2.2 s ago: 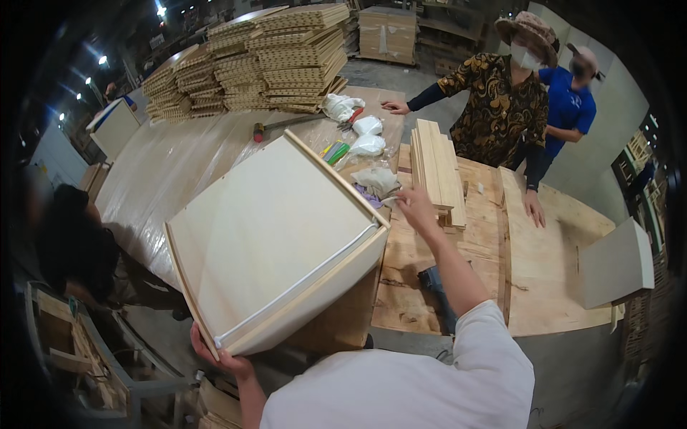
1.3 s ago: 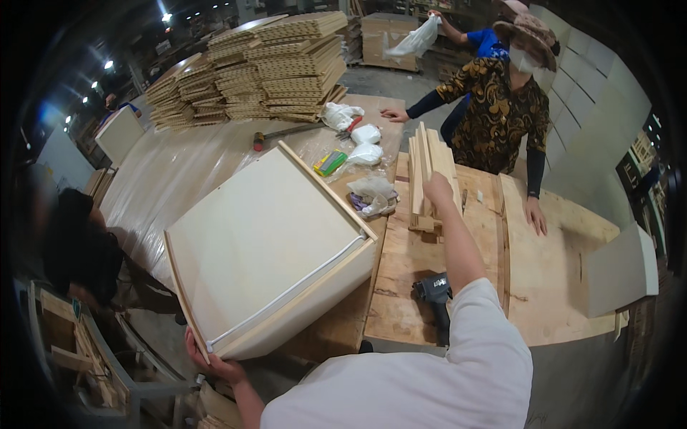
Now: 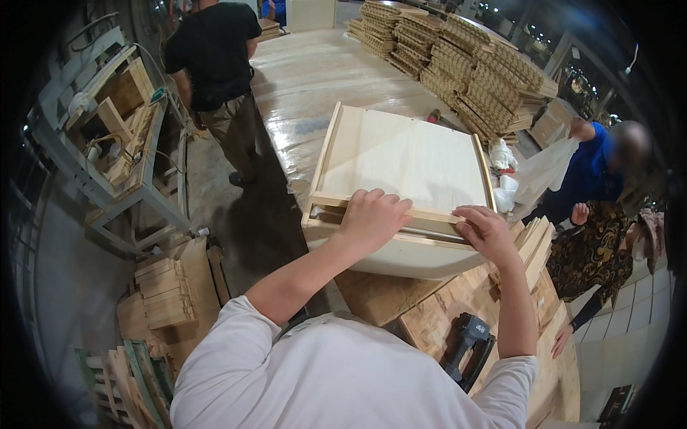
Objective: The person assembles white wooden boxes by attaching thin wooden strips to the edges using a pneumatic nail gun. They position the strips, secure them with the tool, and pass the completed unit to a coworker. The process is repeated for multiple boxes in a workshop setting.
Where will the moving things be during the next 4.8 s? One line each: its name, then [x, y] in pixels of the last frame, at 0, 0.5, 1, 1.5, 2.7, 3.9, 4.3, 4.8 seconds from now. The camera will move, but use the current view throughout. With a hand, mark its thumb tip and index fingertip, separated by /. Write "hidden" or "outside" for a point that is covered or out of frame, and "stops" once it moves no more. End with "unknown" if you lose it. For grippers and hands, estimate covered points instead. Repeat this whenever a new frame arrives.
white wooden drawer box: [399, 188] [399, 188] [399, 188] [399, 188] [380, 186] [372, 178] stops
thin wooden strip: [399, 211] [397, 219] [386, 216] [359, 222] [356, 201] [348, 194] stops
gray pneumatic nail gun: [467, 345] [467, 345] [467, 345] [467, 345] [467, 345] [475, 309] [410, 300] [410, 299]
left hand: [406, 220]/[404, 206] [408, 245]/[409, 213] [384, 243]/[394, 214] [356, 244]/[365, 219] [304, 160]/[312, 155] [382, 200]/[375, 204] [374, 194]/[366, 204] [370, 195]/[364, 203]
right hand: [462, 226]/[458, 213] [460, 239]/[454, 224] [441, 251]/[440, 227] [414, 264]/[412, 241] [444, 233]/[475, 216] [456, 329]/[458, 325] [401, 325]/[399, 322] [401, 323]/[401, 320]

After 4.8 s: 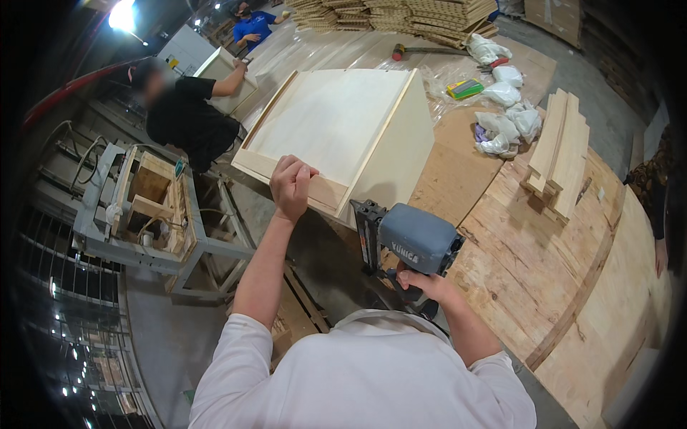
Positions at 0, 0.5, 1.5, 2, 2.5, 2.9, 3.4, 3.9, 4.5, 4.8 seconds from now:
white wooden drawer box: [338, 143] [339, 138] [368, 131] [377, 134] [379, 132] [385, 131] [386, 128] [393, 127] [390, 123] [387, 124]
thin wooden strip: [290, 178] [292, 173] [355, 160] [365, 152] [365, 152] [372, 146] [371, 144] [380, 131] [374, 137] [369, 138]
gray pneumatic nail gun: [408, 246] [424, 250] [458, 233] [432, 230] [416, 230] [406, 230] [381, 226] [381, 226] [345, 233] [346, 234]
left hand: [305, 167]/[312, 175] [317, 155]/[320, 165] [419, 165]/[422, 141] [362, 170]/[363, 148] [363, 169]/[363, 150] [350, 171]/[349, 148] [334, 173]/[336, 154] [330, 161]/[333, 145] [302, 167]/[309, 156] [301, 167]/[308, 156]
right hand: [399, 275]/[400, 272] [414, 279]/[413, 279] [436, 245]/[433, 251] [420, 252]/[417, 252] [402, 244]/[400, 238] [396, 249]/[391, 249] [370, 247]/[371, 247] [377, 244]/[375, 250] [337, 257]/[340, 254] [339, 256]/[345, 255]

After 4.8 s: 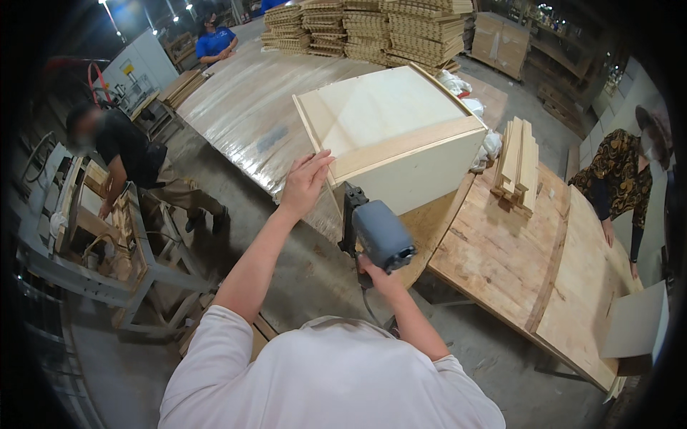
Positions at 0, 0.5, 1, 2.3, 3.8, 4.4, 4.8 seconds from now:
white wooden drawer box: [389, 139] [394, 141] [402, 137] [404, 133] [360, 155] [360, 156] [351, 151]
thin wooden strip: [399, 145] [418, 138] [435, 136] [444, 130] [425, 123] stops
gray pneumatic nail gun: [375, 234] [440, 239] [439, 210] [440, 201] [449, 245] [459, 241] [515, 239]
left hand: [327, 168]/[332, 158] [395, 167]/[375, 144] [392, 162]/[374, 145] [397, 159]/[383, 141] [396, 201]/[396, 181] [389, 199]/[394, 182] [353, 203]/[354, 196]
right hand: [360, 259]/[364, 259] [429, 255]/[425, 252] [421, 230]/[416, 238] [414, 227]/[412, 231] [422, 263]/[425, 262] [434, 263]/[436, 263] [502, 255]/[521, 233]

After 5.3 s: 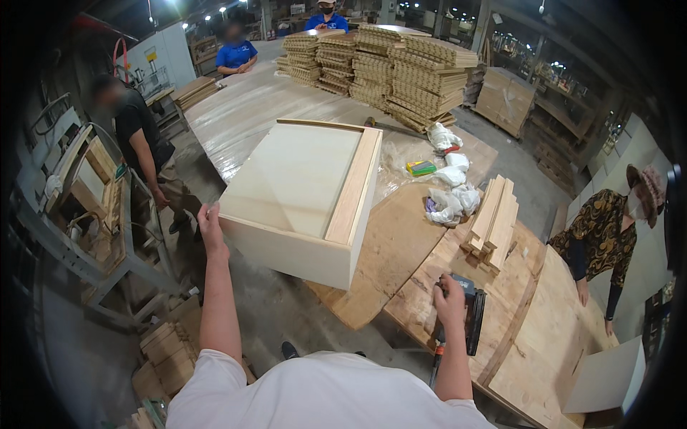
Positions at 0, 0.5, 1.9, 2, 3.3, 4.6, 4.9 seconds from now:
white wooden drawer box: [303, 198] [259, 190] [582, 373] [582, 382] [639, 290] stops
thin wooden strip: [355, 184] [348, 182] [532, 419] [531, 426] [598, 387] hidden hidden
left hand: [214, 203]/[206, 200] [235, 209]/[229, 204] [521, 244]/[528, 245] [533, 251]/[538, 252] [343, 290]/[339, 284] [371, 327]/[379, 321] [370, 325]/[375, 322]
right hand: [437, 287]/[446, 274] [388, 253]/[385, 253] [473, 400]/[477, 384] [474, 404]/[478, 388] [441, 324]/[455, 323] [442, 315]/[454, 315] [441, 315]/[453, 314]

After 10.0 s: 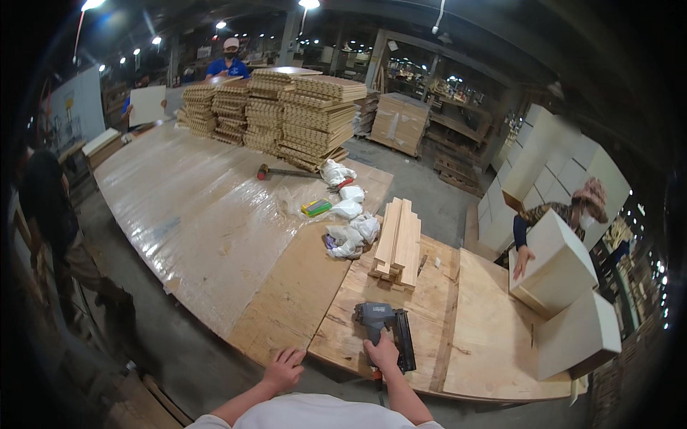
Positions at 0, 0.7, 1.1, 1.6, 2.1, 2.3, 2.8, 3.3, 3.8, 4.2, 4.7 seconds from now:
left hand: [299, 373]/[299, 369] [303, 374]/[302, 371] [267, 376]/[265, 372] [195, 388]/[195, 391] [204, 381]/[205, 382] [204, 382]/[205, 384] [203, 380]/[205, 381] [202, 379]/[203, 381] [206, 380]/[207, 379] [210, 383]/[210, 383] [212, 371]/[212, 371]
right hand: [365, 341]/[380, 336] [370, 341]/[386, 336] [371, 342]/[391, 334] [374, 340]/[394, 333] [373, 340]/[394, 330] [372, 340]/[394, 331] [374, 340]/[395, 331] [375, 340]/[394, 332] [373, 340]/[392, 333] stops

